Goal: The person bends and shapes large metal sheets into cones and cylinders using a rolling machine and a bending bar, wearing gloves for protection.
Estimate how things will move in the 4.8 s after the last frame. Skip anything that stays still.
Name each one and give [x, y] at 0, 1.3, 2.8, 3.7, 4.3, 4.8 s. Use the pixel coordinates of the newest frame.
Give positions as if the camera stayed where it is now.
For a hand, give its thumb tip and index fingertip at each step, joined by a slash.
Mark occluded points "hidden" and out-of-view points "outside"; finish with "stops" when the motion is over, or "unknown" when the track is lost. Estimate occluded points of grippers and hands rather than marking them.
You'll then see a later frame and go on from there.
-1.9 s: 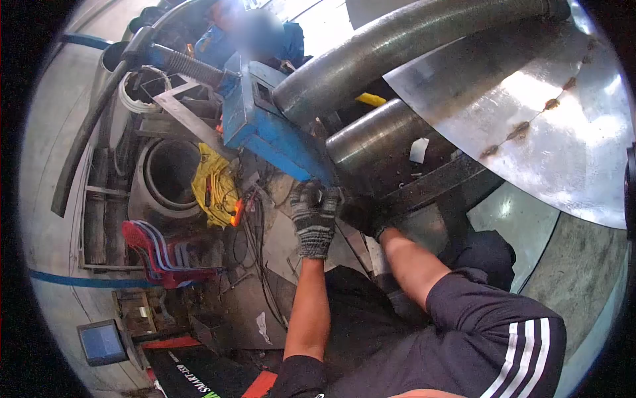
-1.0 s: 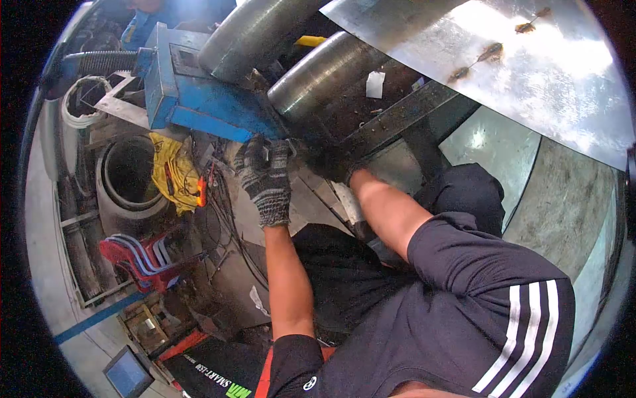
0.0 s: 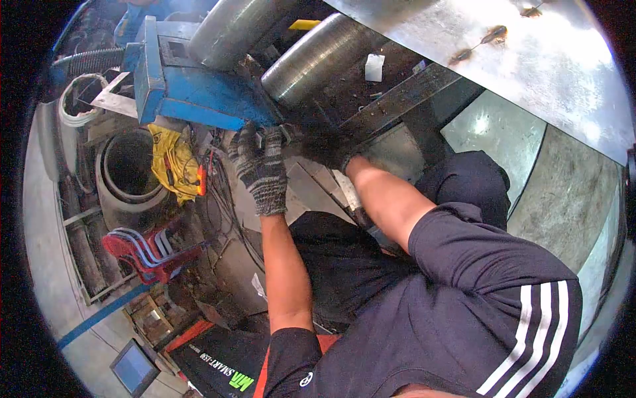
short steel locking pin: [257, 140] [257, 144] [255, 146] [243, 205] [334, 208] [335, 177]
left hand: [277, 134]/[255, 127] [277, 136]/[256, 127] [275, 135]/[253, 128] [193, 208]/[185, 201] [316, 202]/[315, 192] [294, 207]/[299, 198]
right hand: [296, 141]/[287, 133] [295, 138]/[289, 122] [305, 148]/[302, 136] [319, 155]/[311, 162] [322, 179]/[320, 178] [346, 192]/[349, 182]

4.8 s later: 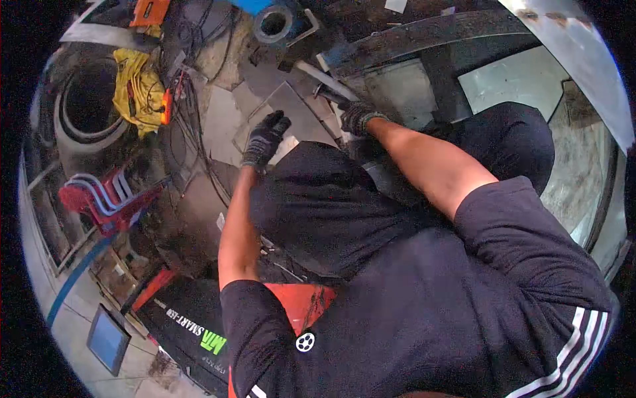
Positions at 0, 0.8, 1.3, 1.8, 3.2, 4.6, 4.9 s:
long bent steel bar: hidden hidden hidden hidden [143, 307] [113, 289] [113, 289]
left hand: [280, 131]/[287, 120] [190, 42]/[199, 35] [233, 254]/[236, 238] [154, 342]/[166, 324] [159, 302]/[164, 311] [163, 307]/[183, 302] [148, 293]/[161, 287]
right hand: [342, 120]/[345, 110] [326, 110]/[333, 109] unknown

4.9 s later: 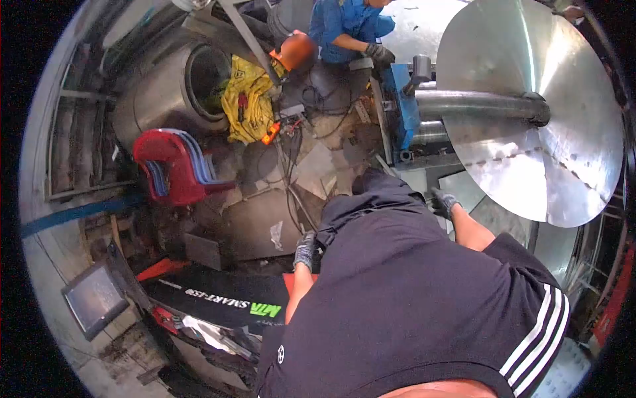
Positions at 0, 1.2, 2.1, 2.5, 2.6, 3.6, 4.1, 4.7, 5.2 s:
blue roller end bracket with screw: [404, 104] [404, 104] [404, 104] [404, 104] [404, 104] [403, 98] [401, 99] [397, 99] [368, 108]
right hand: [431, 187]/[429, 197] [400, 172]/[400, 174] [389, 211]/[395, 214] [364, 215]/[374, 218] [357, 219]/[376, 217] [419, 134]/[407, 131] [416, 129]/[406, 136] [408, 129]/[407, 145] [379, 139]/[375, 143]

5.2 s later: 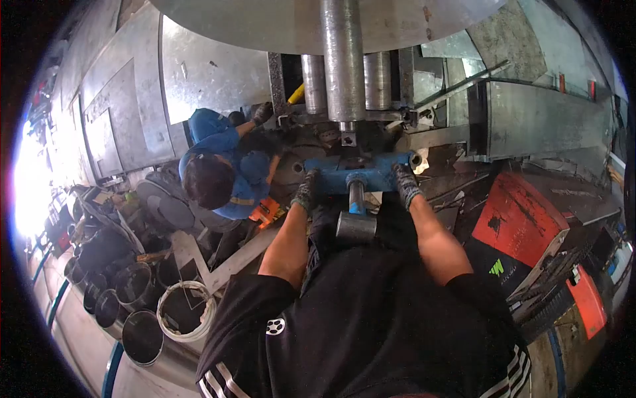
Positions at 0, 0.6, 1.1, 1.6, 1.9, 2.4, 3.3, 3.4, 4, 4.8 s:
blue roller end bracket with screw: [356, 174] [395, 195] [456, 225] [487, 201] [512, 163] [547, 128] [550, 132] [551, 132] [568, 130] [565, 123]
left hand: [325, 185]/[320, 168] [367, 194]/[375, 178] [452, 194]/[454, 189] [492, 171]/[490, 169] [512, 133]/[507, 128] [560, 107]/[554, 111] [550, 111]/[543, 113] [552, 111]/[544, 110] [552, 117]/[543, 111] [512, 158]/[500, 153]
right hand: [394, 164]/[394, 164] [422, 201]/[421, 190] [469, 244]/[469, 238] [498, 235]/[491, 224] [525, 196]/[519, 190] [543, 147]/[543, 139] [557, 147]/[555, 146] [556, 147]/[555, 147] [582, 144]/[587, 140] [584, 137]/[582, 140]

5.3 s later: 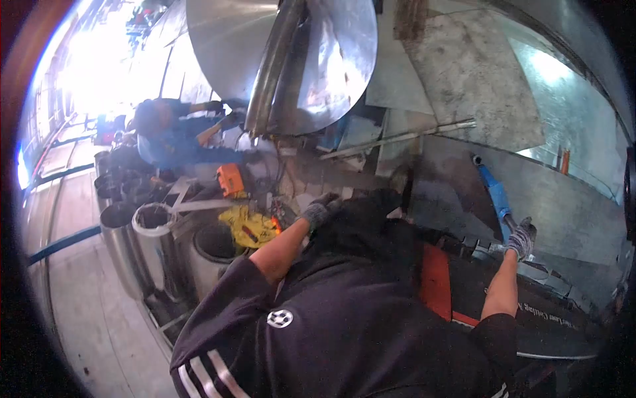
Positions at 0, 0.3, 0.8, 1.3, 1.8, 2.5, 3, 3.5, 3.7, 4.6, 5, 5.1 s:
blue roller end bracket with screw: [498, 197] [499, 205] [493, 207] [500, 204] [503, 203] [505, 217] [488, 222] [471, 232] [460, 227] hidden hidden hidden
large sheet metal cone: [283, 50] [283, 50] [283, 50] [283, 50] [283, 50] [283, 50] [283, 50] [283, 50] [283, 50] [249, 33] [252, 35] [246, 34]
left hand: [340, 206]/[337, 197] [296, 222]/[298, 215] [283, 213]/[286, 209] [285, 192]/[289, 186] [456, 182]/[469, 167] [481, 208]/[487, 195] [454, 221]/[461, 206] [352, 185]/[360, 180] [326, 172]/[332, 165] [301, 126]/[300, 117] [290, 107]/[305, 100] [290, 108]/[303, 102]
right hand: [521, 215]/[528, 224] [508, 224]/[527, 220] [514, 224]/[533, 241] [527, 216]/[533, 232] [527, 224]/[532, 233] [533, 207]/[538, 214] [497, 246]/[508, 242] [453, 292]/[465, 284] [444, 288]/[459, 279] [305, 17]/[315, 24] [328, 0]/[308, 7] outside/[296, 7]

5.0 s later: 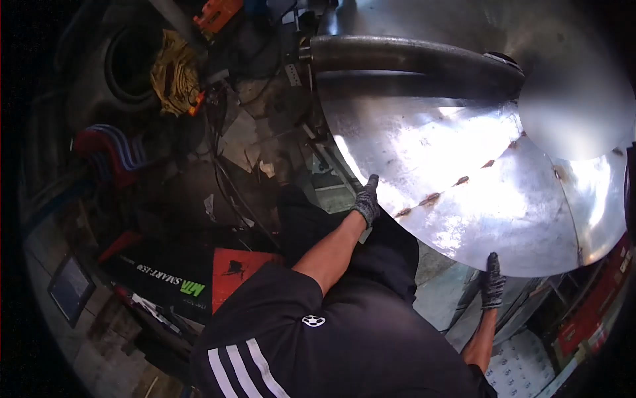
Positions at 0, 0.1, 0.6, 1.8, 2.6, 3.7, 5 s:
large sheet metal cone: [487, 104] [493, 99] [481, 96] [425, 119] [434, 107] [277, 54] [210, 58]
left hand: [373, 175]/[383, 182] [372, 175]/[381, 182] [354, 152]/[366, 156] [277, 146]/[285, 147] [283, 234]/[298, 226] [193, 209]/[207, 205] [158, 210]/[165, 206]
right hand: [485, 276]/[490, 258] [489, 275]/[494, 256] [470, 260]/[467, 260] [375, 278]/[373, 262] [462, 270]/[470, 246] [473, 356]/[502, 322] [397, 329]/[496, 339]

